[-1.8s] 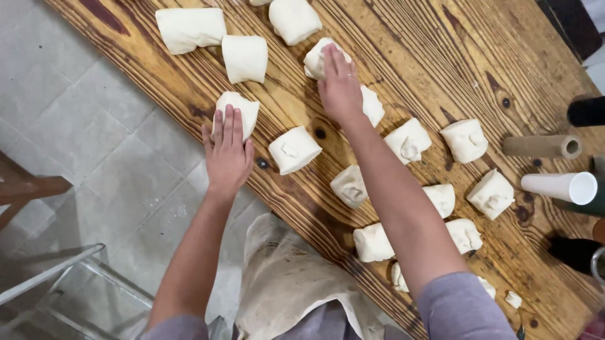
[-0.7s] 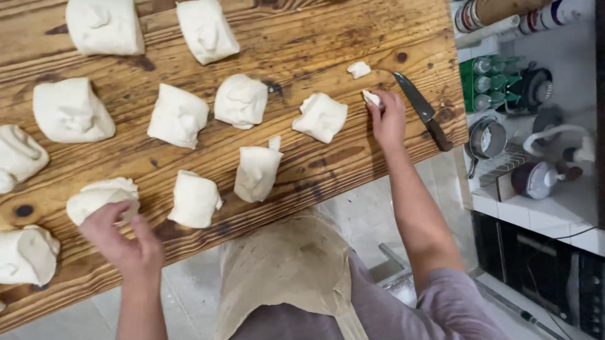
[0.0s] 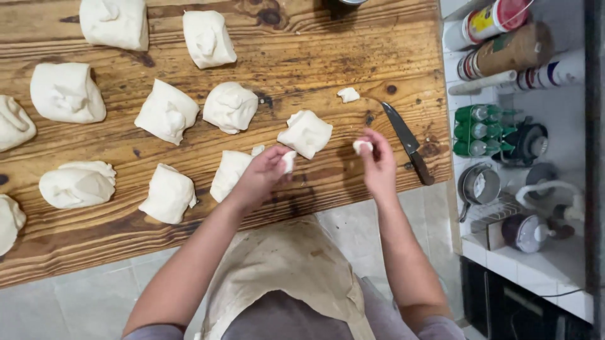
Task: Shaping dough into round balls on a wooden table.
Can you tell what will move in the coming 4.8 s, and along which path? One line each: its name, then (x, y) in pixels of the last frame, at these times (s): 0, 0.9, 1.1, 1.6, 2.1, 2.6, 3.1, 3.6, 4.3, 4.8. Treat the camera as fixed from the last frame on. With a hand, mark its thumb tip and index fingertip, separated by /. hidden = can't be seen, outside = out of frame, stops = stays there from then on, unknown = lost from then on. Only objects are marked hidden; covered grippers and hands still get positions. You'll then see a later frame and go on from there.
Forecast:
small dough scrap: (362, 146) (82, 116) outside outside outside outside outside outside outside hidden
small dough scrap: (288, 161) outside outside outside stops
small dough scrap: (349, 94) hidden hidden hidden outside outside outside outside hidden hidden
left hand: (286, 163)/(294, 155) outside outside outside outside outside outside outside outside outside
right hand: (364, 144)/(364, 130) (85, 125)/(86, 109) outside outside outside outside outside outside outside (162, 239)/(169, 216)

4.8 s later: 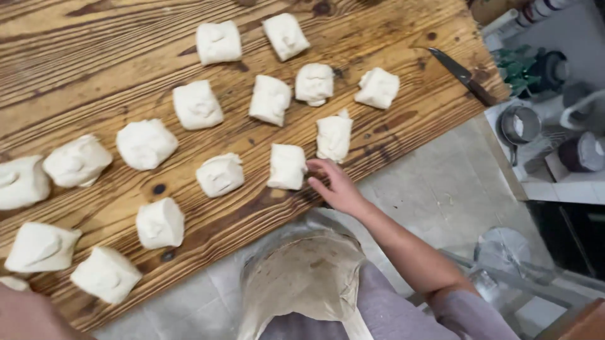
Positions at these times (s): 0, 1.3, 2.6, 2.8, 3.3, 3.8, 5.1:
dough portion: (377, 88) (429, 76) (413, 95) (414, 91) (418, 82) (415, 82) (404, 83)
left hand: (10, 290)/(14, 292) (420, 48)/(435, 62) (406, 78)/(405, 90) (418, 75)/(415, 80) (423, 73)/(421, 77) (417, 65)/(415, 66) (413, 73)/(409, 73)
right hand: (310, 178)/(307, 162) (454, 39)/(433, 49) (425, 68)/(420, 78) (427, 65)/(418, 78) (430, 59)/(418, 73) (419, 62)/(415, 73) (417, 64)/(408, 69)

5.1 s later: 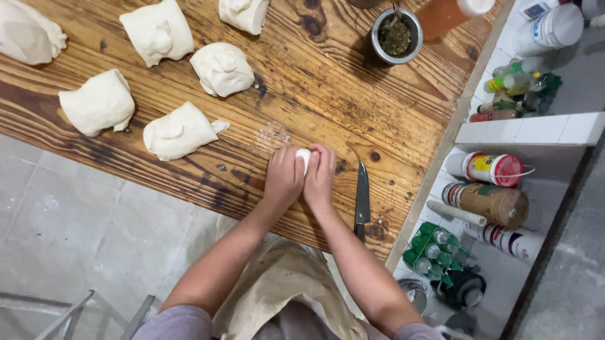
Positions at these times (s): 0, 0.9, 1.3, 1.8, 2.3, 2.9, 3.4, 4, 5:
dough portion: (302, 161) (305, 183) (309, 185) (309, 178) (304, 155) (295, 131) (276, 153) (298, 139) (276, 156)
left hand: (301, 157)/(302, 153) (303, 183)/(296, 181) (310, 176)/(307, 179) (305, 157)/(310, 162) (286, 143)/(289, 127) (291, 129)/(295, 107) (271, 160)/(271, 136) (293, 139)/(299, 118) (226, 148)/(246, 123)
right hand: (316, 155)/(309, 151) (308, 175)/(305, 175) (318, 175)/(308, 175) (324, 158)/(322, 169) (327, 142)/(325, 129) (293, 130)/(291, 114) (274, 157)/(275, 133) (289, 141)/(295, 123) (322, 155)/(313, 136)

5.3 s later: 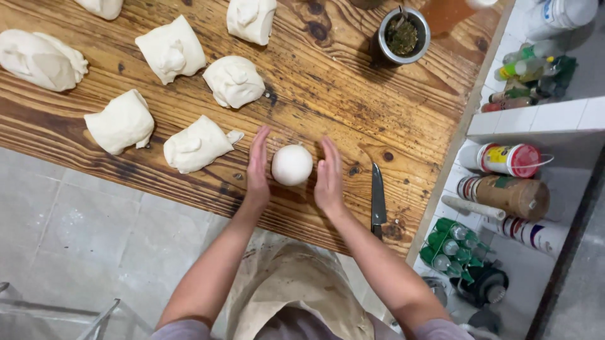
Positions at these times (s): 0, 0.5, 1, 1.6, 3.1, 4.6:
dough portion: (292, 164) (292, 164) (301, 177) (303, 165) stops
dough portion: (199, 144) (199, 144) (199, 144) (200, 145) (211, 171) (212, 166)
left hand: (250, 157)/(267, 129) (195, 210)/(212, 192) (187, 183)/(171, 170) (189, 123)/(193, 124) (198, 150)/(199, 154) (211, 140)/(211, 145)
right hand: (324, 161)/(320, 140) (311, 117)/(293, 112) (297, 182)/(318, 162) (197, 145)/(216, 132) (225, 151)/(220, 162) (229, 145)/(221, 149)

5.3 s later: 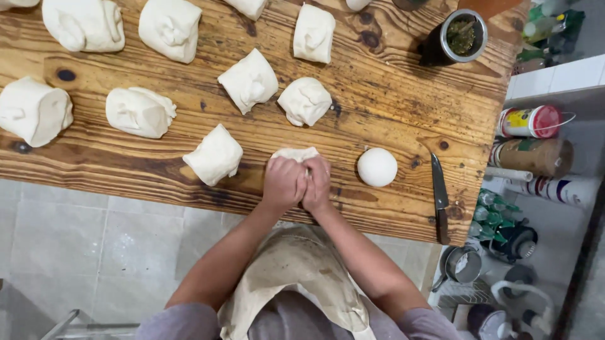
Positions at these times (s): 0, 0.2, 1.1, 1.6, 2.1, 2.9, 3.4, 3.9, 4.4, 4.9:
dough portion: (296, 161) (304, 164) (313, 177) (306, 182) (305, 178) (293, 182) (308, 178) (316, 195) (315, 189) (328, 175)
left hand: (304, 175)/(301, 174) (298, 153)/(300, 146) (310, 166)/(308, 167) (307, 170)/(300, 170) (297, 158)/(298, 157) (292, 165)/(295, 169) (289, 161)/(301, 149) (318, 176)/(317, 189) (316, 191)/(318, 169) (335, 174)/(337, 150)
right hand: (310, 175)/(302, 167) (317, 147)/(310, 156) (336, 158)/(319, 159) (323, 164)/(312, 169) (327, 151)/(313, 165) (303, 161)/(295, 167) (330, 172)/(318, 164) (328, 173)/(317, 180) (324, 186)/(318, 167) (338, 174)/(335, 152)

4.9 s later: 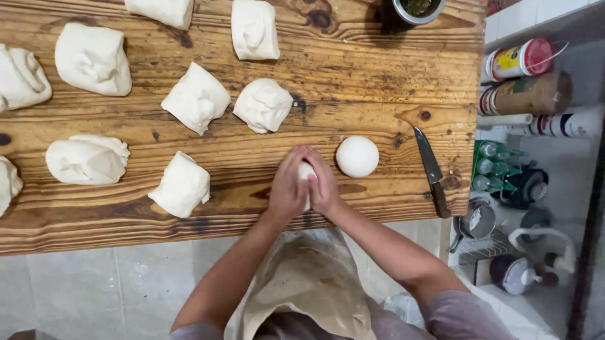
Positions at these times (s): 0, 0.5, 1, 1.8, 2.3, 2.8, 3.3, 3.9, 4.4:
dough portion: (305, 177) (287, 181) (295, 185) (290, 145) stops
dough portion: (180, 184) (180, 184) (180, 184) (180, 184) (202, 191) (216, 166) (232, 185) (227, 171) (232, 183)
left hand: (307, 179)/(306, 152) (273, 181)/(285, 161) (254, 179)/(272, 146) (172, 183)/(144, 166) (185, 204)/(175, 193) (158, 175)/(178, 157) (209, 171)/(213, 170) (195, 170)/(198, 166) (210, 182)/(216, 182)
right hand: (312, 178)/(305, 154) (288, 187)/(283, 159) (320, 179)/(308, 160) (300, 200)/(292, 190) (206, 187)/(200, 166) (245, 147)/(228, 144) (231, 168)/(234, 178) (238, 166)/(226, 155) (236, 172)/(222, 172)

